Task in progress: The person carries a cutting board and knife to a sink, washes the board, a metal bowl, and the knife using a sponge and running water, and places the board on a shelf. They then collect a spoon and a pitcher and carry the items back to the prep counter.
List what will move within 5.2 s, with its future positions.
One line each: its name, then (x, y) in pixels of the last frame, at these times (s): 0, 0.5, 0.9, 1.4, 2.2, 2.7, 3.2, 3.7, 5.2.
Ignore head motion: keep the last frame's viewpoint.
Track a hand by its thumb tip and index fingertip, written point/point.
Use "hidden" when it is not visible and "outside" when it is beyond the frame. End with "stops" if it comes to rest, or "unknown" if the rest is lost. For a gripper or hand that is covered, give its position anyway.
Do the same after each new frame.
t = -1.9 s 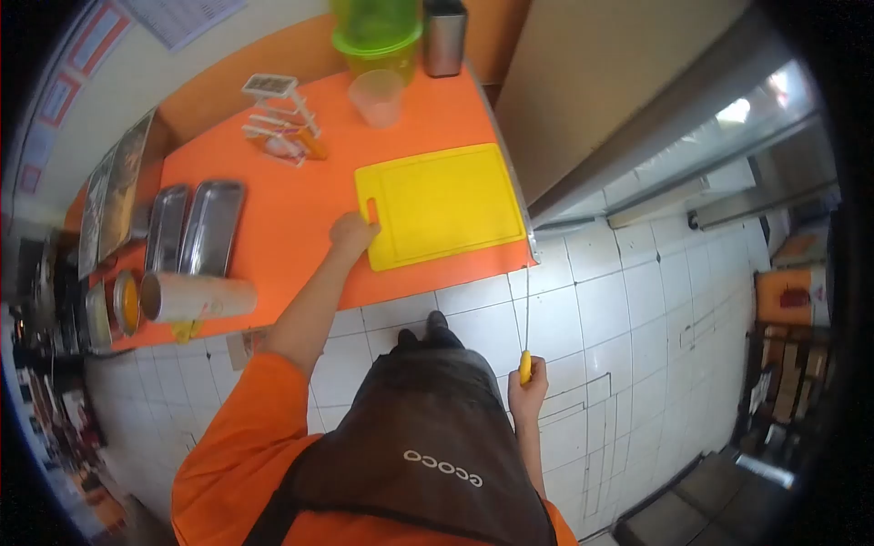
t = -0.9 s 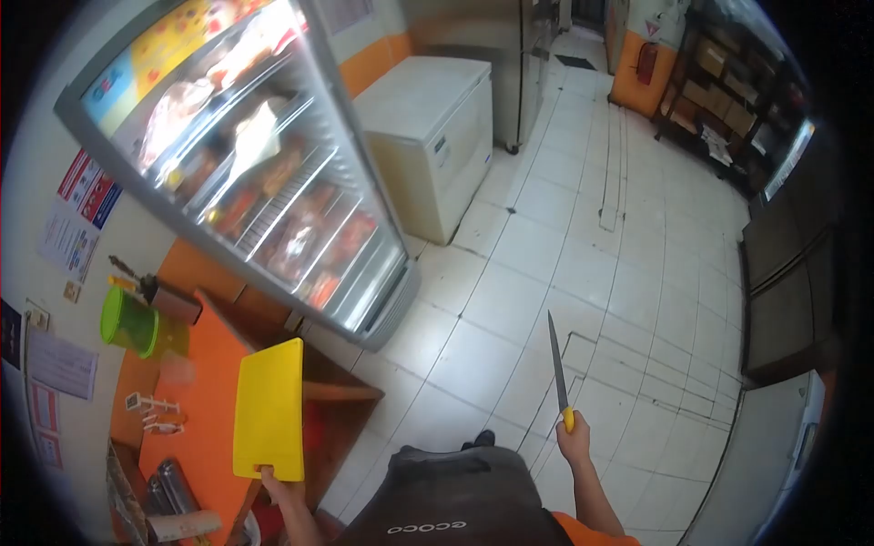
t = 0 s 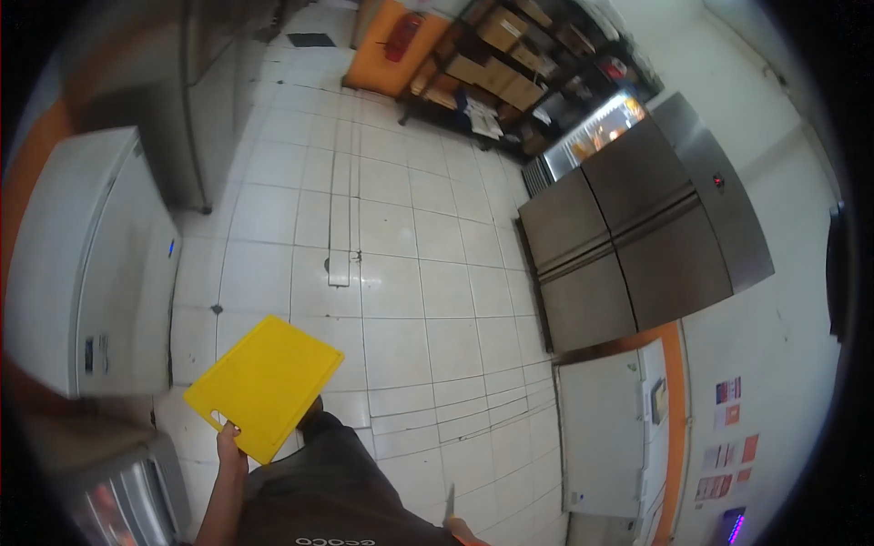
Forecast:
yellow cutting board: (265, 386) (318, 169) (324, 73) (327, 29) outside outside outside outside outside
yellow-handled knife: (449, 508) (428, 209) (425, 184) (392, 102) (365, 10) outside outside outside outside
left hand: (234, 422)/(243, 412) (287, 189)/(294, 186) (303, 80)/(307, 82) (315, 31)/(316, 33) outside outside outside outside outside
right hand: (440, 522)/(443, 522) (420, 244)/(422, 256) (415, 214)/(418, 220) (385, 119)/(390, 126) (358, 45)/(361, 49) outside (345, 3)/(347, 5) outside outside

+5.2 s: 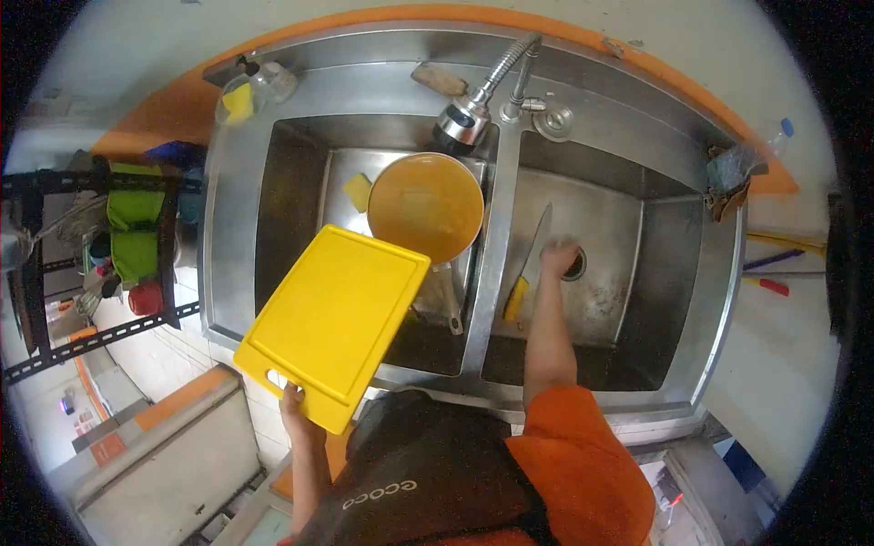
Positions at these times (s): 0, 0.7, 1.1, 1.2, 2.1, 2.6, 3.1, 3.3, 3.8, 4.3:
yellow cutting board: (333, 325) (371, 282) (367, 274) (369, 274) (381, 242) (376, 233) (326, 274) (321, 285) (313, 288) (326, 280)
yellow sponge: (358, 191) (358, 191) (358, 191) (358, 191) (358, 191) (358, 191) (358, 191) (359, 192) (326, 185) (383, 246)
chrome faucet spray head: (462, 124) (462, 124) (462, 124) (462, 124) (432, 117) (440, 126) stops
left hand: (295, 386)/(302, 367) (342, 323)/(349, 315) (349, 308)/(352, 300) (350, 305)/(351, 297) (356, 255)/(354, 258) (361, 249)/(361, 250) (305, 298)/(313, 299) (305, 315)/(310, 312) (299, 315)/(307, 314) (299, 300)/(312, 293)
right hand: (553, 240)/(568, 236) (538, 146)/(542, 124) (413, 216)/(402, 212) (398, 210)/(385, 209) (432, 92)/(438, 90) (413, 136)/(434, 111) (333, 192)/(338, 183) (363, 196)/(368, 185) (328, 187)/(328, 171) (406, 226)/(368, 226)

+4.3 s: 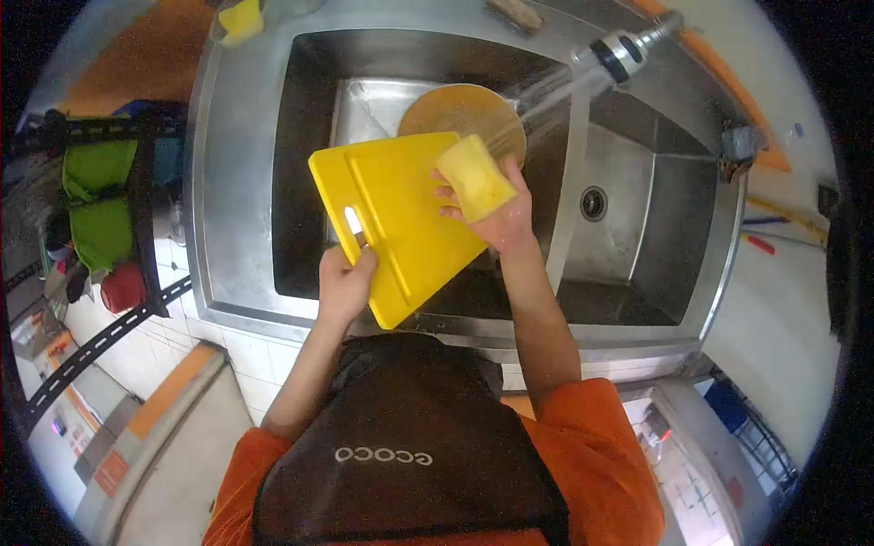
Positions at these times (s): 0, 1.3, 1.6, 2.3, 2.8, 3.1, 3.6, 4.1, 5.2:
yellow cutting board: (403, 221) (441, 204) (441, 205) (439, 213) (447, 195) (437, 198) (426, 199) (442, 186) (430, 158)
yellow sponge: (475, 177) hidden hidden hidden (464, 125) (493, 129) (468, 135) (452, 120) (434, 224)
left hand: (369, 251)/(380, 241) (405, 232)/(403, 225) (409, 232)/(403, 227) (413, 220)/(402, 219) (415, 209)/(412, 209) (393, 213)/(400, 201) (383, 214)/(391, 202) (410, 192)/(408, 188) (389, 168)/(390, 155)
right hand: (508, 156)/(458, 153) (471, 138)/(468, 132) (470, 135)/(468, 130) (468, 122)/(465, 116) (470, 143)/(469, 132) (495, 144)/(497, 129) (478, 151)/(469, 138) (471, 147)/(471, 131) (457, 234)/(448, 226)

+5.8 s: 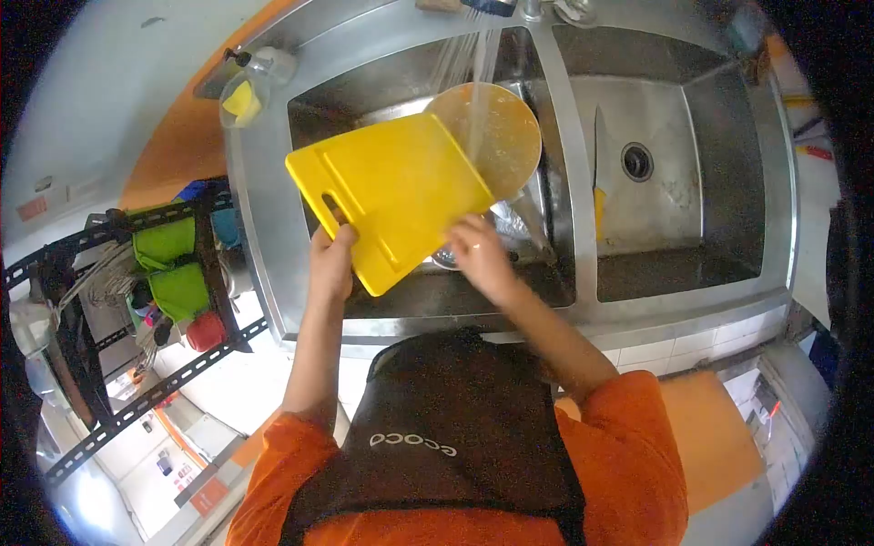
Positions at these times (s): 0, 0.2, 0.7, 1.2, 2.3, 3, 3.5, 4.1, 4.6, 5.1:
yellow cutting board: (391, 198) (382, 201) (380, 197) (385, 211) (397, 230) (365, 234) (375, 240) (392, 237) (377, 220) (363, 203)
yellow sponge: (455, 229) (449, 230) (469, 211) (486, 194) hidden (443, 221) (449, 187) (439, 190) (469, 194) (453, 186)
left hand: (353, 230)/(356, 209) (345, 239)/(348, 214) (351, 245)/(350, 216) (354, 253)/(356, 222) (365, 265)/(376, 240) (330, 277)/(335, 251) (340, 286)/(347, 257) (354, 275)/(365, 249) (327, 258)/(338, 227) (321, 246)/(323, 211)
right hand: (454, 238)/(452, 235) (454, 235)/(448, 229) (461, 218)/(460, 214) (476, 203)/(476, 204) (423, 177)/(419, 168) (445, 225)/(445, 217) (442, 184)/(442, 184) (434, 162)/(432, 156) (468, 201)/(464, 195) (453, 232)/(452, 231)

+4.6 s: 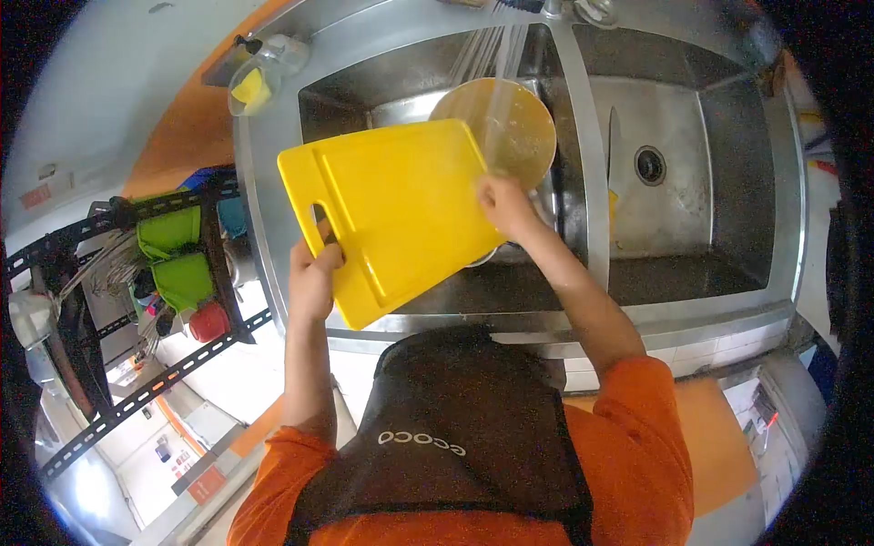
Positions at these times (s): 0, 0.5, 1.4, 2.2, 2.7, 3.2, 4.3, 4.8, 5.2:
yellow cutting board: (391, 216) (377, 197) (381, 235) (392, 224) (447, 201) (431, 214) (439, 206) (475, 161) (496, 143)
yellow sponge: (483, 191) (469, 182) (440, 164) (366, 27) stops
left hand: (338, 253)/(350, 221) (332, 241)/(335, 205) (337, 277)/(345, 244) (306, 280)/(314, 246) (502, 166)/(489, 117) (515, 124)/(496, 115) (481, 138)/(464, 97) (508, 179)/(494, 133) (500, 190)/(475, 149)
right hand: (482, 198)/(478, 192) (466, 229)/(466, 229) (425, 185)/(419, 179) (487, 172)/(475, 169) (527, 192)/(518, 181) (504, 200)/(494, 187) (518, 200)/(509, 183) (543, 182)/(538, 166) (547, 181)/(546, 167)

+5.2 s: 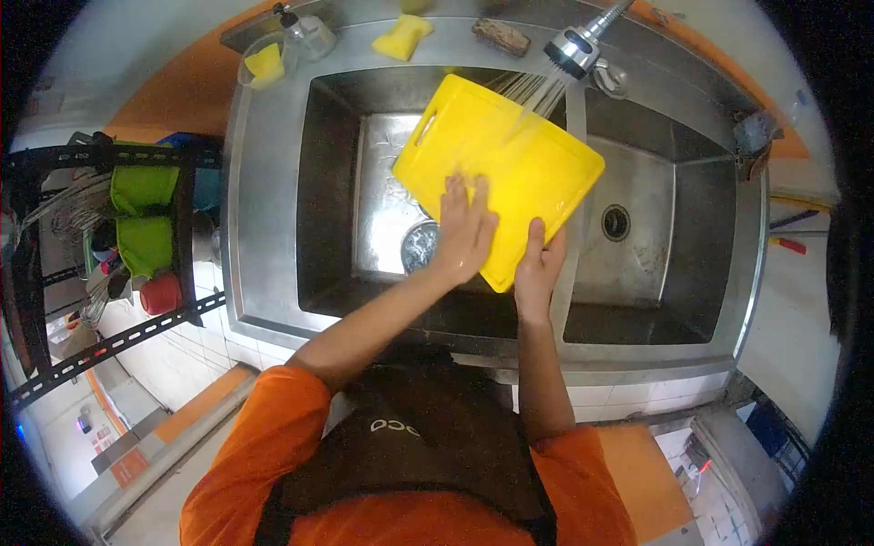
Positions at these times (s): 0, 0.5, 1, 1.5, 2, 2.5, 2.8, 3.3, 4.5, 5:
yellow cutting board: (498, 177) (448, 191) (407, 206) (401, 220) (417, 214) (446, 198) (482, 206) (447, 192) (457, 278) (311, 543)
left hand: (491, 220)/(476, 178) (358, 176)/(361, 170) (348, 224)/(346, 201) (345, 258)/(341, 226) (367, 241)/(364, 219) (351, 199)/(361, 198) (417, 211)/(436, 212) (344, 153)/(382, 136) (390, 294)/(312, 273) (186, 449)/(157, 405)
right hand: (539, 221)/(538, 208) (537, 215)/(526, 205) (431, 218)/(456, 189) (466, 173)/(483, 162) (457, 158)/(477, 140) (537, 221)/(528, 209) (534, 279)/(534, 265) (531, 351)/(538, 328) (605, 402)/(605, 372) (685, 531)/(713, 485)

